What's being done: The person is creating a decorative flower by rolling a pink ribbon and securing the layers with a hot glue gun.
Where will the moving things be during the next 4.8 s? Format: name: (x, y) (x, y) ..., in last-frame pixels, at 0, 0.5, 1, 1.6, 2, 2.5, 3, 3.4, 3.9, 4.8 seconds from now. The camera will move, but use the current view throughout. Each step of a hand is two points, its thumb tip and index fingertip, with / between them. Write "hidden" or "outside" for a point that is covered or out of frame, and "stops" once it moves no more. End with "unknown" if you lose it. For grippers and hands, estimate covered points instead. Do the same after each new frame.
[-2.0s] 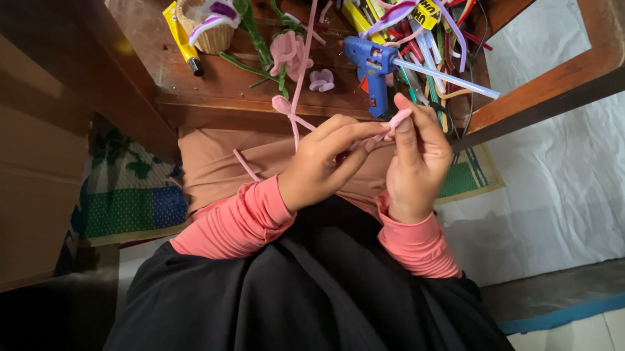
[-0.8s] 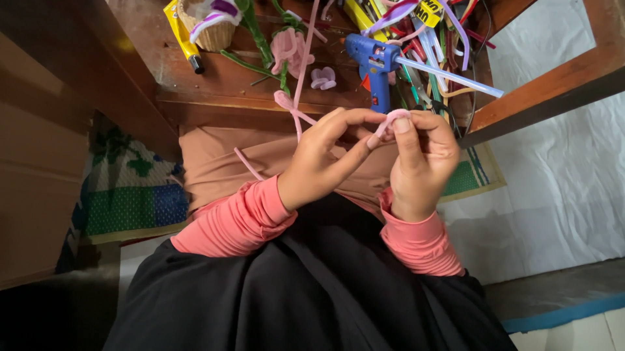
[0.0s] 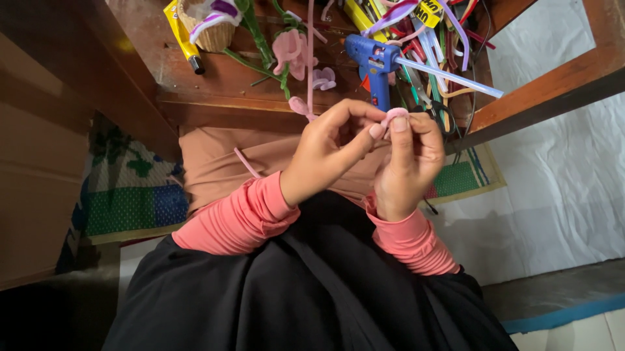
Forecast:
pink pipe-cleaner ribbon with coiled end: (394, 115) (393, 116) (388, 123) (388, 133) (385, 133) (400, 123) (399, 116) (394, 123) (398, 114) (392, 109)
left hand: (378, 128)/(384, 113) (381, 127)/(382, 114) (382, 131)/(382, 121) (377, 134)/(379, 126) (378, 132)/(379, 123) (385, 128)/(388, 115) (389, 122)/(389, 116) (380, 121)/(381, 113) (385, 116)/(390, 104) (381, 108)/(381, 104)
right hand: (400, 115)/(397, 124) (395, 117)/(392, 127) (389, 124)/(388, 131) (385, 136)/(389, 131) (384, 132)/(386, 131) (410, 119)/(410, 122) (405, 115)/(401, 117) (393, 130)/(399, 103) (411, 107)/(407, 110) (405, 102)/(397, 103)

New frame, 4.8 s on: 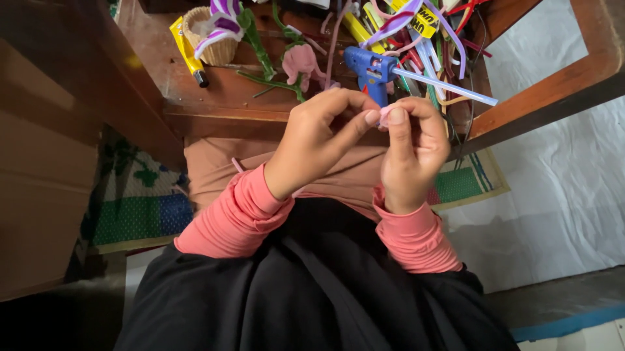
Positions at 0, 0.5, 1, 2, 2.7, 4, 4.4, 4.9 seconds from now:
pink pipe-cleaner ribbon with coiled end: (386, 115) (381, 117) (382, 119) (377, 114) (352, 82) (303, 74) (321, 83) (326, 86)
blue hot glue gun: (372, 69) (372, 69) (372, 69) (372, 69) (372, 69) (414, 78) (413, 137) (392, 134)
left hand: (374, 114)/(374, 111) (370, 113)/(372, 107) (372, 116)/(370, 108) (367, 116)/(366, 110) (340, 89)/(344, 83) (290, 82)/(293, 68) (309, 91)/(316, 80) (315, 98)/(318, 85)
right hand: (397, 108)/(391, 109) (385, 121)/(378, 114) (462, 117)/(421, 124) (381, 114)/(383, 115) (340, 125)/(338, 108) (398, 94)/(397, 81) (392, 158)/(397, 126) (366, 158)/(376, 134)

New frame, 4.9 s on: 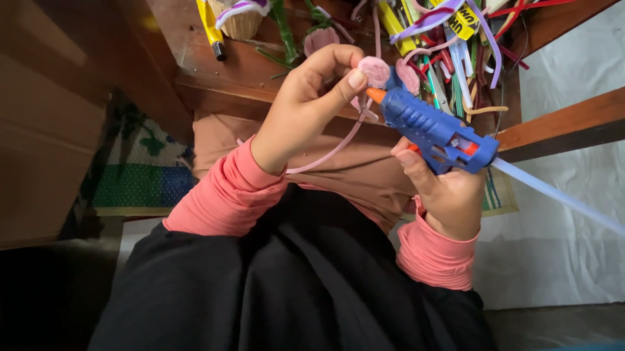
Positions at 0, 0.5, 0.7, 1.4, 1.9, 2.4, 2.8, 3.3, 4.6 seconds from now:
blue hot glue gun: (434, 132) (442, 135) (435, 134) (433, 138) (436, 138) (441, 138) (434, 139) (434, 139) (444, 141)
right hand: (401, 153)/(415, 130) (407, 156)/(421, 136) (400, 154)/(415, 137) (401, 159)/(418, 140) (403, 158)/(425, 142) (407, 158)/(430, 143) (405, 161)/(426, 150) (403, 162)/(425, 151) (414, 165)/(436, 151)

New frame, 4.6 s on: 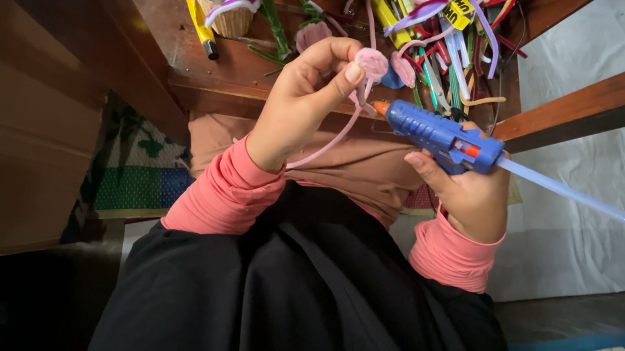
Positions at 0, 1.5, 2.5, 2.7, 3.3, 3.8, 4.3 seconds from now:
pink pipe-cleaner ribbon with coiled end: (371, 63) (364, 56) (339, 40) (342, 41) (387, 83) (393, 80) (395, 79)
blue hot glue gun: (439, 135) (436, 136) (408, 55) (409, 55) (411, 64) stops
left hand: (358, 74)/(367, 60) (352, 68)/(362, 50) (325, 52)/(331, 40) (328, 53)/(333, 39) (366, 84)/(374, 73) (379, 85)/(384, 78) (382, 79)/(387, 70)
right hand: (410, 160)/(432, 145) (412, 158)/(435, 146) (394, 65)/(408, 66) (395, 73)/(411, 69) (396, 94)/(406, 73) (400, 88)/(402, 82) (396, 86)/(400, 94)

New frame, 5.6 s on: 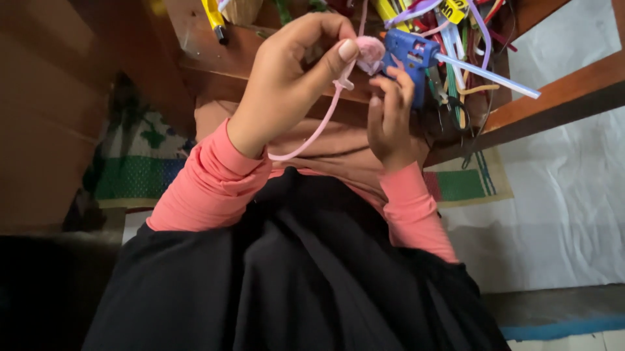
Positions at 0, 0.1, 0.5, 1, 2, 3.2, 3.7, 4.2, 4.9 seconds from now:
pink pipe-cleaner ribbon with coiled end: (368, 51) (368, 52) (383, 65) (396, 86) (415, 83) (415, 89) (415, 86) (414, 86) (412, 93)
left hand: (351, 51)/(353, 43) (352, 51)/(355, 44) (366, 65)/(369, 56) (382, 86)/(384, 77) (384, 91)/(393, 78) (387, 92)/(395, 76) (391, 92)/(395, 79) (391, 97)/(393, 82) (390, 93)/(386, 55)
right hand: (374, 99)/(371, 80) (381, 109)/(383, 90) (434, 114)/(451, 94) (396, 94)/(400, 85) (424, 89)/(433, 81) (424, 89)/(423, 84) (426, 88)/(425, 85) (420, 91)/(420, 86) (409, 103)/(419, 96)

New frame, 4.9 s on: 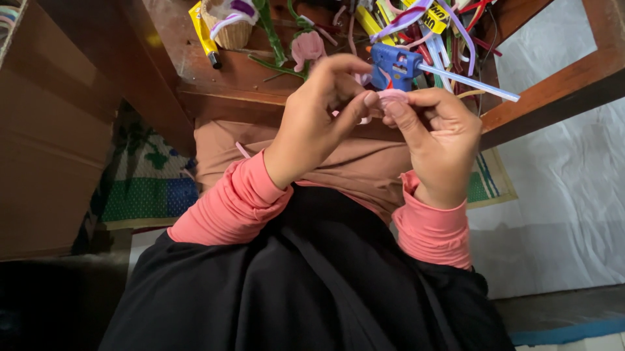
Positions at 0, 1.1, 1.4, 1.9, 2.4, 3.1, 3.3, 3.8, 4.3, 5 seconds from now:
left hand: (372, 99)/(364, 65) (372, 106)/(359, 66) (374, 104)/(360, 68) (367, 105)/(365, 62) (372, 106)/(367, 68) (377, 97)/(373, 68) (373, 99)/(373, 69) (378, 105)/(381, 91) (380, 103)/(383, 95) (384, 104)/(386, 98)
right hand: (390, 107)/(399, 101) (392, 102)/(401, 108) (383, 106)/(389, 109) (384, 110)/(394, 110) (380, 129)/(387, 106) (399, 104)/(407, 100) (406, 101)/(411, 102) (413, 100)/(415, 100) (405, 99)/(407, 102) (399, 105)/(405, 111)

